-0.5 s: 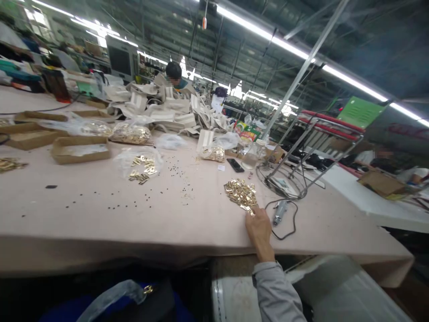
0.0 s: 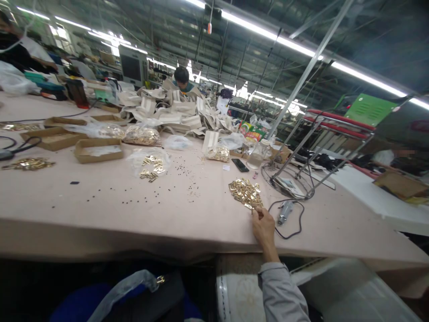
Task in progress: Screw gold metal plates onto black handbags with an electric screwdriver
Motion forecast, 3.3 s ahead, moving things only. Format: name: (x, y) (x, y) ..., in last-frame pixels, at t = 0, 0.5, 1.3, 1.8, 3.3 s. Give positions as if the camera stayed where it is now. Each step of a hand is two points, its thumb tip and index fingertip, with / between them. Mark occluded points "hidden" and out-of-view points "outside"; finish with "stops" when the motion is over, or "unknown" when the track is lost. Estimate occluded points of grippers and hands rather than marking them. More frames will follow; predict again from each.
small gold metal plate: (249, 207) (200, 252) outside outside outside
right hand: (254, 211)/(254, 210) (202, 256)/(200, 244) outside outside unknown

